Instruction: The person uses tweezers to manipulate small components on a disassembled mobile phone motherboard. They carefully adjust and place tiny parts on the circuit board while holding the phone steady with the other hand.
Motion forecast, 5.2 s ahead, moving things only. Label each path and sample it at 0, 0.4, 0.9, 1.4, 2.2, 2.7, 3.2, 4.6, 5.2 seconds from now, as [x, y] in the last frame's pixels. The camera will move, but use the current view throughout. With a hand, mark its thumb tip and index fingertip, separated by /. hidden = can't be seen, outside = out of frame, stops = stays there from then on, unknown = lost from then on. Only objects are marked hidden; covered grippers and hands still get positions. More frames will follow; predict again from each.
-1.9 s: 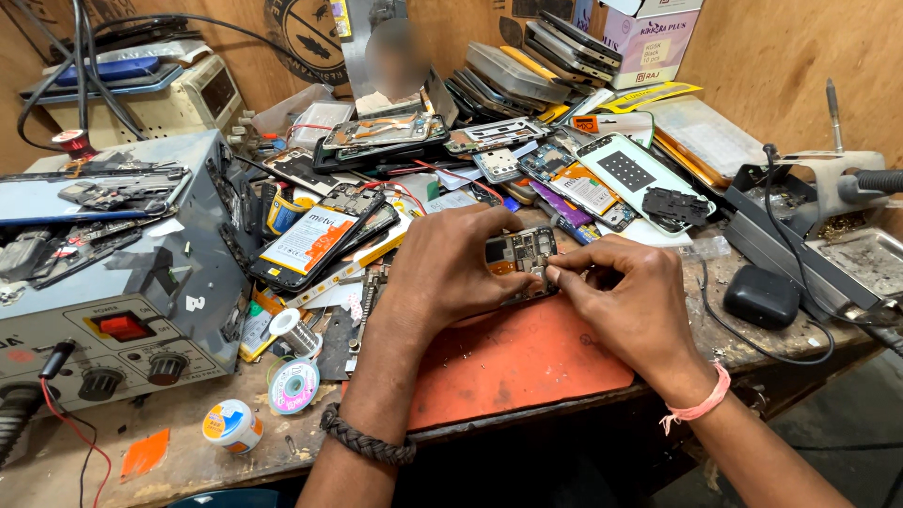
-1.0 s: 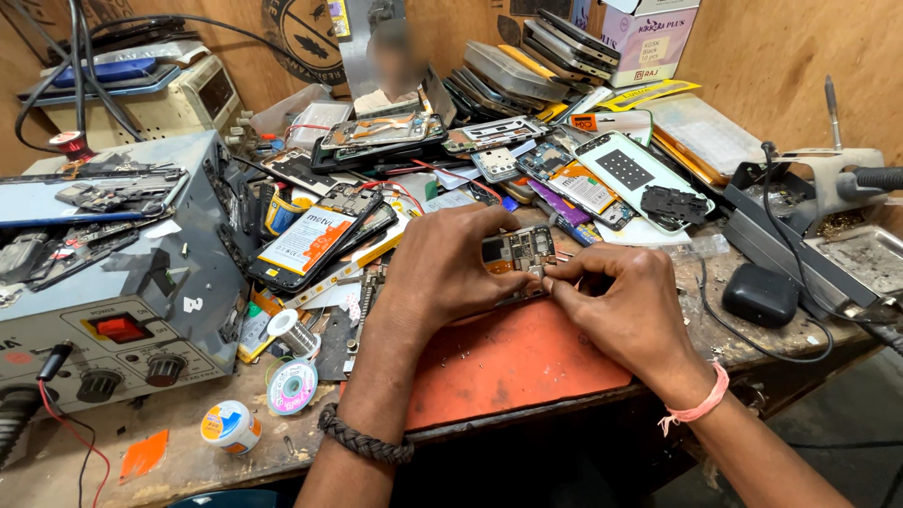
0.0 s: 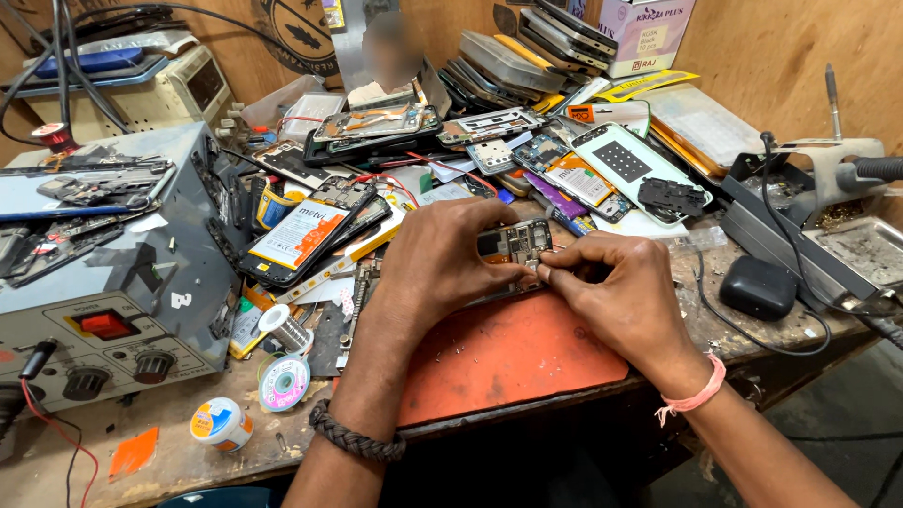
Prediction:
disassembled phone with exposed motherboard: [506, 257] [507, 257] [507, 257] [507, 256] [507, 256] [506, 253] [510, 252] [515, 253] [523, 248]
left hand: [532, 276]/[527, 218] [528, 277]/[523, 216] [529, 274]/[521, 217] [529, 276]/[519, 217] [529, 275]/[515, 220] [533, 252]/[502, 220] [539, 245]/[504, 222] [537, 242]/[506, 220] [551, 251]/[523, 224]
right hand: [546, 271]/[548, 257] [544, 272]/[547, 258] [545, 273]/[548, 259] [543, 274]/[548, 261] [547, 276]/[549, 269] [561, 258]/[559, 250] [556, 262]/[554, 250] [556, 263]/[556, 250] [562, 246]/[561, 234]

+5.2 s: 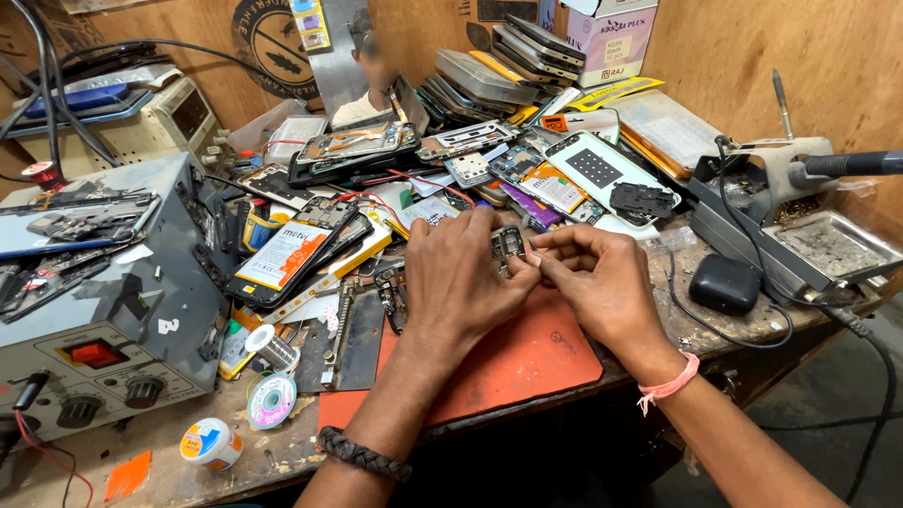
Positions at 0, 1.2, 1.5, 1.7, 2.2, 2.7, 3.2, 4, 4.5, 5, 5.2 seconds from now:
disassembled phone with exposed motherboard: [494, 260] [486, 267] [486, 267] [486, 267] [485, 267] [485, 267] [487, 268] [488, 280] [476, 267] stops
left hand: [520, 261]/[492, 236] [503, 280]/[504, 222] [502, 280]/[500, 222] [501, 280]/[501, 223] [501, 281]/[499, 226] [500, 280]/[501, 222] [503, 283]/[497, 223] [506, 274]/[497, 235] [493, 256]/[486, 220] [486, 254]/[484, 215] [484, 257]/[482, 216]
right hand: [532, 255]/[531, 244] [527, 274]/[521, 260] [528, 274]/[520, 259] [528, 272]/[521, 261] [527, 273]/[520, 261] [527, 271]/[521, 260] [526, 269]/[519, 260] [533, 263]/[529, 256] [523, 259]/[520, 239] stops

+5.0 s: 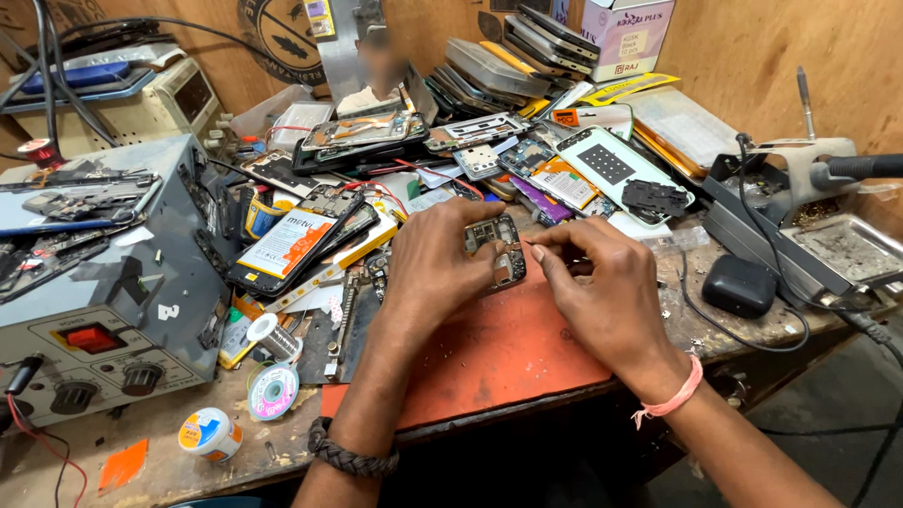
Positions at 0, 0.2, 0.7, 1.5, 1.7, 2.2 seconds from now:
right hand: [537, 248]/[540, 237] [534, 249]/[536, 238] [521, 259]/[521, 245] [519, 270]/[515, 252] stops

